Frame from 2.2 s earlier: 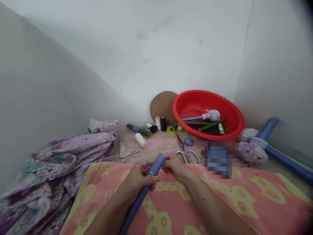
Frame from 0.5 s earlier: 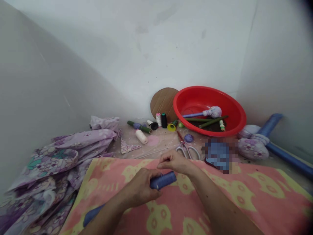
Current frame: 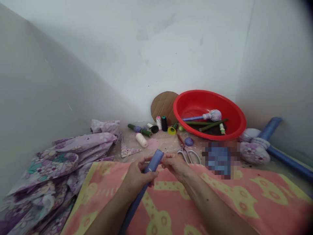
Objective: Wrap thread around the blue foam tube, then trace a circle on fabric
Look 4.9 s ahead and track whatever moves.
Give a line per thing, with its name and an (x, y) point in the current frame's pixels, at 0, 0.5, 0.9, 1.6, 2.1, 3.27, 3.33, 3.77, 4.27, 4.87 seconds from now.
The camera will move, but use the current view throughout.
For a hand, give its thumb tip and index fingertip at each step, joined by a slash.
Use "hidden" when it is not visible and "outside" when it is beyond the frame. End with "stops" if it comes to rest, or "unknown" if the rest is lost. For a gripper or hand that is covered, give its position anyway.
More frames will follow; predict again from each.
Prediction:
blue foam tube: (142, 191) (146, 186) (150, 183) (143, 166) (132, 157) (126, 150) (126, 150) (127, 148) (124, 147) (136, 144)
silver scissors: (186, 151) (186, 151) (186, 151) (186, 151) (182, 147) (183, 172) (186, 174) (181, 159) (183, 154) (175, 148)
left hand: (160, 173)/(158, 160) (161, 167)/(160, 155) (158, 163)/(164, 169) (149, 145)/(155, 149) (136, 138)/(140, 136) (131, 126)/(136, 122) (132, 127)/(136, 123) (133, 127)/(137, 125) (128, 127)/(133, 124) (142, 130)/(145, 138)
right hand: (161, 161)/(162, 164) (161, 155)/(162, 160) (159, 159)/(161, 162) (163, 153)/(161, 150) (184, 157)/(186, 150) (180, 169)/(180, 174) (182, 168)/(180, 176) (181, 149)/(176, 160) (177, 151)/(177, 156) (176, 150)/(179, 148)

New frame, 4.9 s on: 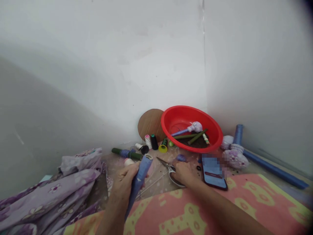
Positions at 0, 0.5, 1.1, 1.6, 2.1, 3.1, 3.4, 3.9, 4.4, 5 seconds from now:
blue foam tube: (136, 187) (147, 194) (155, 189) (157, 179) (162, 174) (163, 181) (161, 181) (153, 178) (154, 180) (148, 193)
thin blue thread: hidden (161, 192) (169, 197) (173, 185) (167, 173) hidden hidden (155, 168) (153, 168) (147, 166)
left hand: (141, 165)/(145, 174) (155, 172)/(159, 185) (159, 168)/(163, 180) (158, 167)/(160, 167) (161, 170)/(163, 165) (163, 171)/(166, 174) (161, 171)/(164, 175) (153, 167)/(154, 165) unknown
right hand: (174, 173)/(176, 170) (157, 179)/(151, 181) (160, 175)/(163, 181) (165, 175)/(166, 183) (169, 172)/(169, 179) (159, 165)/(161, 168) (156, 166)/(157, 168) (158, 172)/(156, 173) (154, 173)/(150, 172) (154, 173)/(150, 172)

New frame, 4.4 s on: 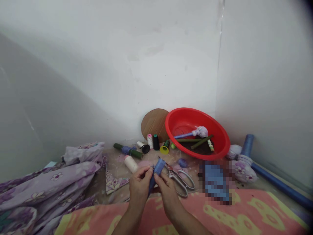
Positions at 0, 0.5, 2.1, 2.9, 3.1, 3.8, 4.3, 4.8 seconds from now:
blue foam tube: (153, 182) (145, 195) (143, 192) (137, 188) (137, 185) (131, 186) (138, 194) (145, 193)
thin blue thread: (153, 170) (147, 167) hidden (150, 191) (152, 184) (160, 173) (164, 167) (169, 174)
right hand: (154, 175)/(150, 173) (153, 175)/(149, 173) (152, 173)/(148, 179) (146, 186)/(147, 183) (151, 181)/(151, 187) (163, 172)/(168, 178) (166, 169)/(167, 173) (169, 168)/(169, 172)

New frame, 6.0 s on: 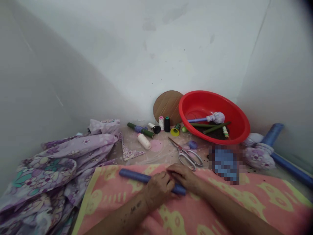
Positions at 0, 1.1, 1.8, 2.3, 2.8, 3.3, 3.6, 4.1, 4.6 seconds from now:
thin blue thread: hidden (167, 178) (168, 179) (171, 175) (174, 171) (173, 166) hidden hidden hidden
left hand: (181, 202)/(173, 183) outside/(108, 231) (120, 203)/(115, 210) (174, 172)/(169, 177) (175, 201)/(171, 188) (174, 185)/(172, 179) (175, 182)/(172, 179) (177, 187)/(174, 177) (177, 187)/(173, 181)
right hand: (173, 174)/(166, 171) (173, 175)/(167, 173) (172, 176)/(167, 173) (171, 176)/(167, 174) (176, 163)/(176, 167) (177, 163)/(172, 162) (171, 169)/(171, 175) (172, 169)/(176, 174) (168, 165)/(172, 170)

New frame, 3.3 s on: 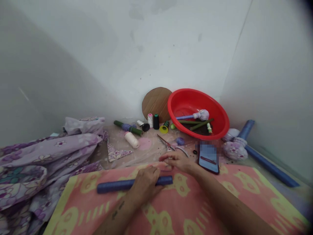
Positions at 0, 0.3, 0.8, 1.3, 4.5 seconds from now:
blue foam tube: (135, 185) (135, 182) (135, 183) (135, 184) (138, 177)
left hand: (162, 183)/(160, 177) (163, 181)/(160, 178) (165, 185)/(162, 176) (165, 186)/(161, 179) (165, 165)/(165, 166)
right hand: (165, 161)/(160, 161) (159, 168)/(159, 174) (160, 167)/(164, 173) (156, 164)/(160, 168) (165, 163)/(162, 164)

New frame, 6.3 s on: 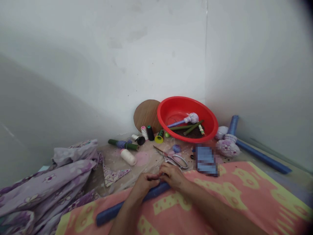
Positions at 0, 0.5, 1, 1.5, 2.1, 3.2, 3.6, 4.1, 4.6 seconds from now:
blue foam tube: (134, 202) (134, 203) (134, 203) (132, 206) (130, 209) (129, 210) (129, 210) (135, 195) (142, 190)
thin blue thread: hidden hidden (158, 181) (154, 180) (152, 179) (150, 182) (153, 180) (156, 178) (160, 174)
left hand: (162, 182)/(163, 181) (160, 182)/(159, 185) (158, 178)/(156, 181) (154, 170)/(152, 174) (151, 164)/(149, 168) (154, 166)/(150, 169) (140, 155)/(142, 159) (159, 183)/(158, 185) (153, 168)/(156, 174)
right hand: (161, 177)/(158, 178) (159, 177)/(156, 176) (167, 193)/(164, 183) (166, 195)/(163, 185) (165, 192)/(161, 187) unknown

